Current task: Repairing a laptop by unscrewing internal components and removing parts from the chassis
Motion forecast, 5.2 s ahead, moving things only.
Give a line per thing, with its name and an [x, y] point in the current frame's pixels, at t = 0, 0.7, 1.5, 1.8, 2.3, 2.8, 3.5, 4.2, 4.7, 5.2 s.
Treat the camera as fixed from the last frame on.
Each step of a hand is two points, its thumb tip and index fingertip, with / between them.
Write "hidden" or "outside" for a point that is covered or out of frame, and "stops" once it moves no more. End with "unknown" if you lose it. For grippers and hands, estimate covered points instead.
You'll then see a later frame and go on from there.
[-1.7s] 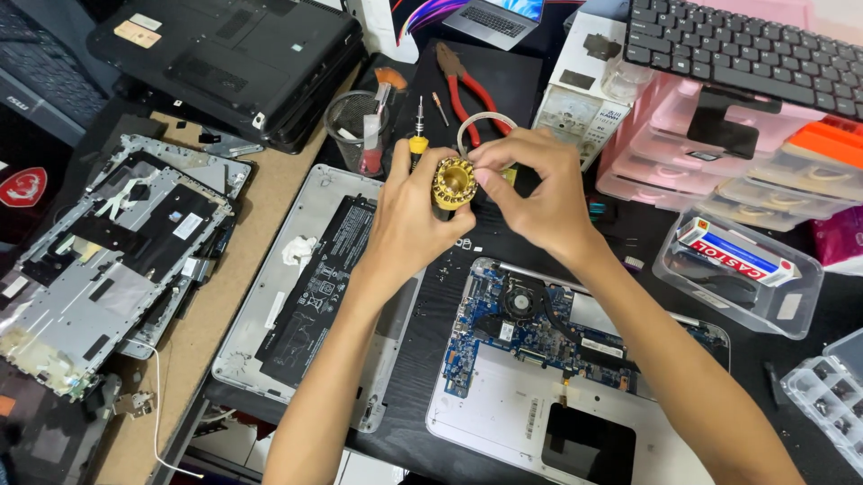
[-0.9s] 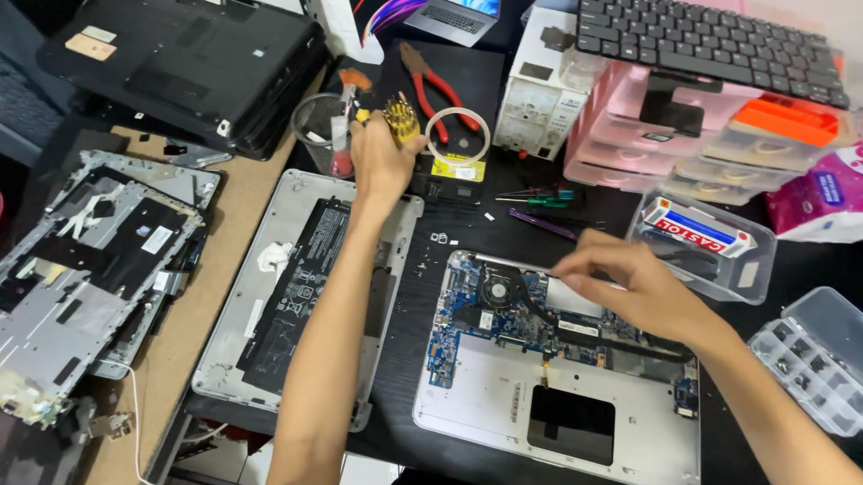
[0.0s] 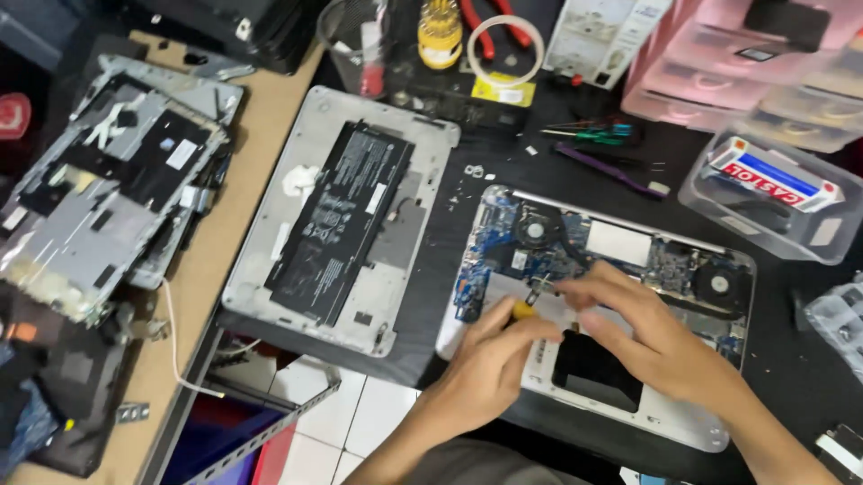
yellow and black screwdriver: [520, 314] [301, 209] [368, 191] [433, 204] [506, 243] [500, 239] [482, 230] [525, 232] [558, 232] [609, 219]
small power jack with black cable: [549, 287] hidden hidden hidden [544, 252] [555, 252] [543, 241] hidden hidden [498, 192]
left hand: [522, 336]/[559, 332] [379, 246]/[303, 199] [403, 215]/[393, 212] [464, 221]/[472, 212] [538, 270]/[541, 269] [541, 260]/[543, 261] [530, 248]/[531, 234] [577, 253]/[578, 248] [592, 272]/[596, 256] [492, 199]/[492, 190]
right hand: [589, 315]/[551, 292] [588, 312]/[561, 284] [579, 250]/[561, 230] [553, 242]/[537, 223] [546, 265]/[542, 246] [575, 249]/[573, 257] [570, 255]/[560, 248] [589, 275]/[553, 205] [552, 274]/[539, 214] [574, 227]/[572, 208]

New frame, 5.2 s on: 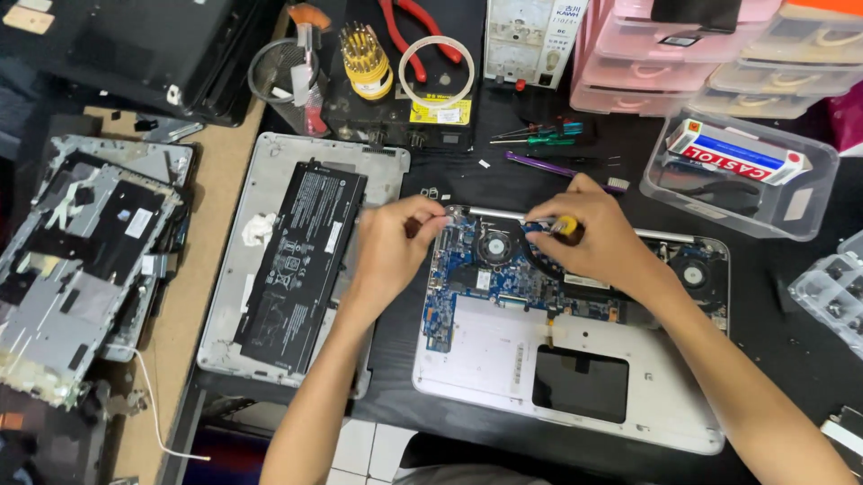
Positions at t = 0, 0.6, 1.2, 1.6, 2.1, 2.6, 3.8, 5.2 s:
yellow and black screwdriver: [566, 226] [550, 252] [550, 255] [558, 251] [549, 230] [541, 246] [541, 246] [544, 240]
small power jack with black cable: [450, 216] [454, 217] [445, 204] [451, 206] hidden hidden [434, 195] [464, 224]
left hand: [446, 223]/[443, 215] [452, 228]/[451, 230] [438, 205]/[441, 205] [438, 207]/[447, 203] [442, 215]/[451, 210] [458, 215]/[460, 213] [421, 186]/[422, 183] [466, 229]/[463, 209]
right hand: [534, 239]/[528, 220] [521, 249]/[517, 236] [526, 255]/[510, 228] [529, 243]/[519, 208] [512, 237]/[506, 212] [511, 251]/[499, 221] [513, 252]/[497, 219] [507, 213]/[492, 215]

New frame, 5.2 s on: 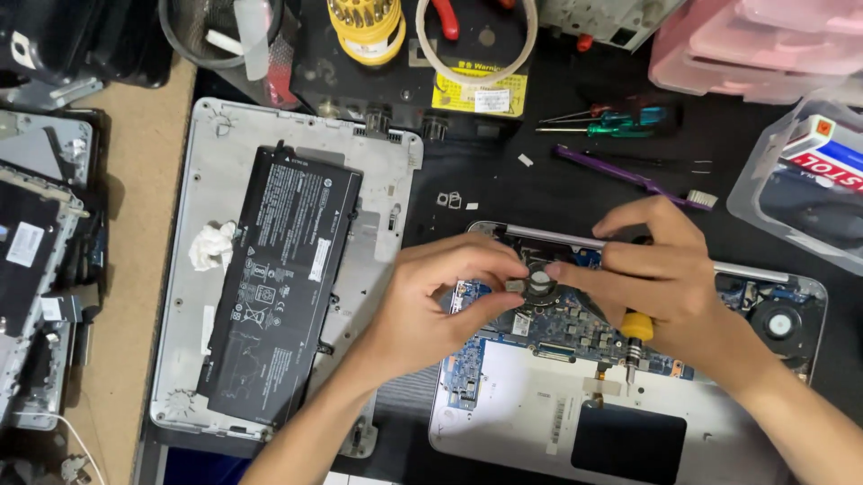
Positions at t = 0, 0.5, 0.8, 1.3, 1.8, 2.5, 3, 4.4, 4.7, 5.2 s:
yellow and black screwdriver: [638, 323] [632, 292] [599, 275] [557, 265] [521, 254] [519, 256] [526, 206] [523, 231] [517, 230] [509, 229]
small power jack with black cable: [519, 284] [513, 261] [512, 254] [498, 247] [479, 242] stops
left hand: [523, 296]/[524, 274] [519, 280]/[526, 263] [520, 266]/[528, 250] [486, 252]/[493, 245] [456, 226]/[464, 224] [467, 239]/[468, 235] [471, 241]/[471, 233] [475, 239]/[475, 231] [467, 235]/[473, 230] [470, 241]/[472, 231]
right hand: [581, 270]/[556, 269] [569, 273]/[553, 270] [549, 259]/[540, 254] [515, 256]/[509, 248] [507, 253]/[499, 257] [511, 262]/[504, 258] [500, 242]/[497, 241] [503, 248]/[506, 242] stops

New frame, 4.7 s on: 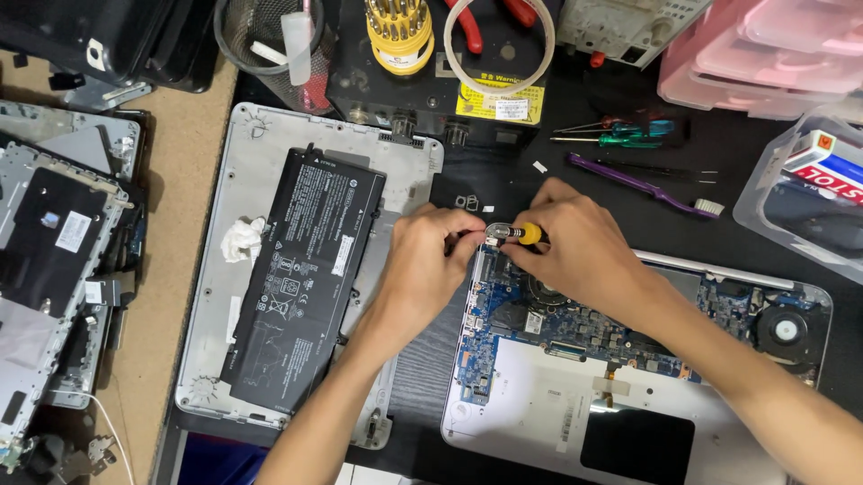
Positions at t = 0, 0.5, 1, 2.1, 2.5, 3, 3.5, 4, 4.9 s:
yellow and black screwdriver: [529, 233] [521, 233] [530, 223] [567, 245] [554, 254] [544, 230] [548, 232] [559, 252] [566, 297]
small power jack with black cable: [492, 242] [493, 243] [499, 242] [519, 249] [513, 254] [512, 247] [512, 248] [512, 252] [520, 267]
left hand: [481, 236]/[487, 231] [484, 242]/[486, 232] [486, 240]/[484, 233] [496, 246]/[504, 256] [484, 257]/[498, 260] [505, 262]/[502, 251] [505, 261]/[501, 251] [502, 261]/[499, 248] [510, 281]/[515, 270]
right hand: [516, 251]/[515, 248] [517, 247]/[517, 249] [518, 249]/[513, 248] [535, 264]/[538, 269] [530, 272]/[522, 272] [522, 261]/[517, 259] [522, 258]/[517, 254] [533, 267]/[527, 261] [531, 277]/[526, 276]

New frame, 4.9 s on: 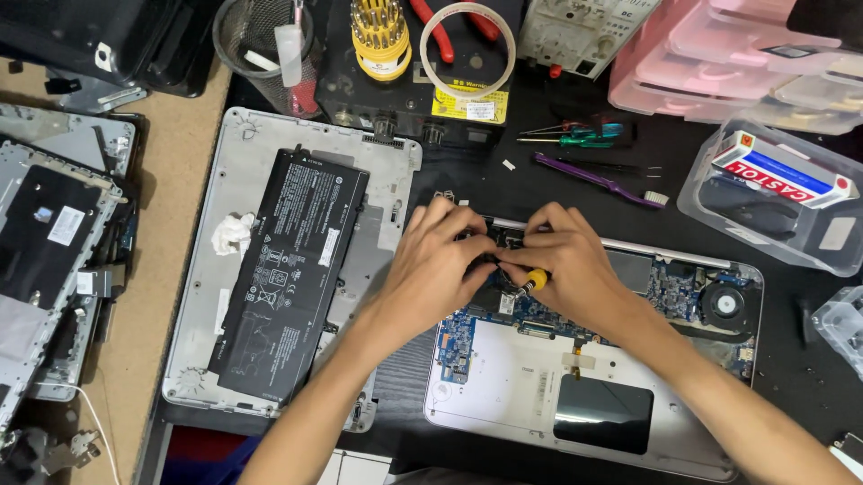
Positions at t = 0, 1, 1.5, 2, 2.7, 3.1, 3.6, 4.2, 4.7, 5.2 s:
yellow and black screwdriver: [537, 279] [542, 267] [534, 259] stops
left hand: [486, 266]/[490, 256] [484, 258]/[486, 251] [484, 258]/[484, 251] [484, 248]/[486, 248] [483, 248]/[487, 250] [485, 260]/[486, 252] [484, 258]/[485, 252] [484, 260]/[486, 259] [486, 260]/[487, 261] [465, 231]/[470, 222]

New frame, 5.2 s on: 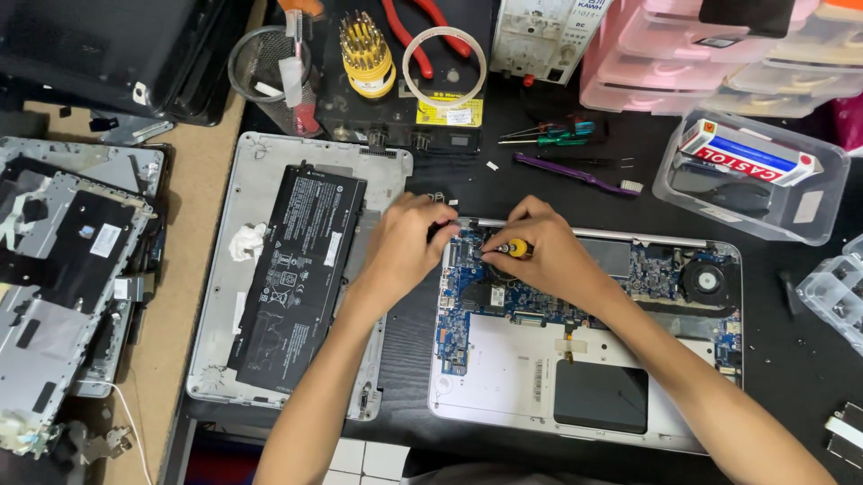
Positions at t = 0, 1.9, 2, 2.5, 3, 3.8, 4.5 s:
yellow and black screwdriver: [518, 248] [678, 215] [669, 218] [682, 228] [677, 228] [653, 306] [633, 363]
left hand: [452, 229]/[456, 220] [399, 261]/[405, 251] [408, 253]/[413, 240] [408, 247]/[409, 242] [397, 250]/[403, 245] [487, 370]/[478, 368] [524, 450]/[519, 448]
right hand: [490, 258]/[484, 250] [673, 253]/[664, 192] [651, 249]/[665, 199] [651, 255]/[681, 204] [651, 249]/[680, 204] [674, 336]/[673, 265] [668, 393]/[675, 324]

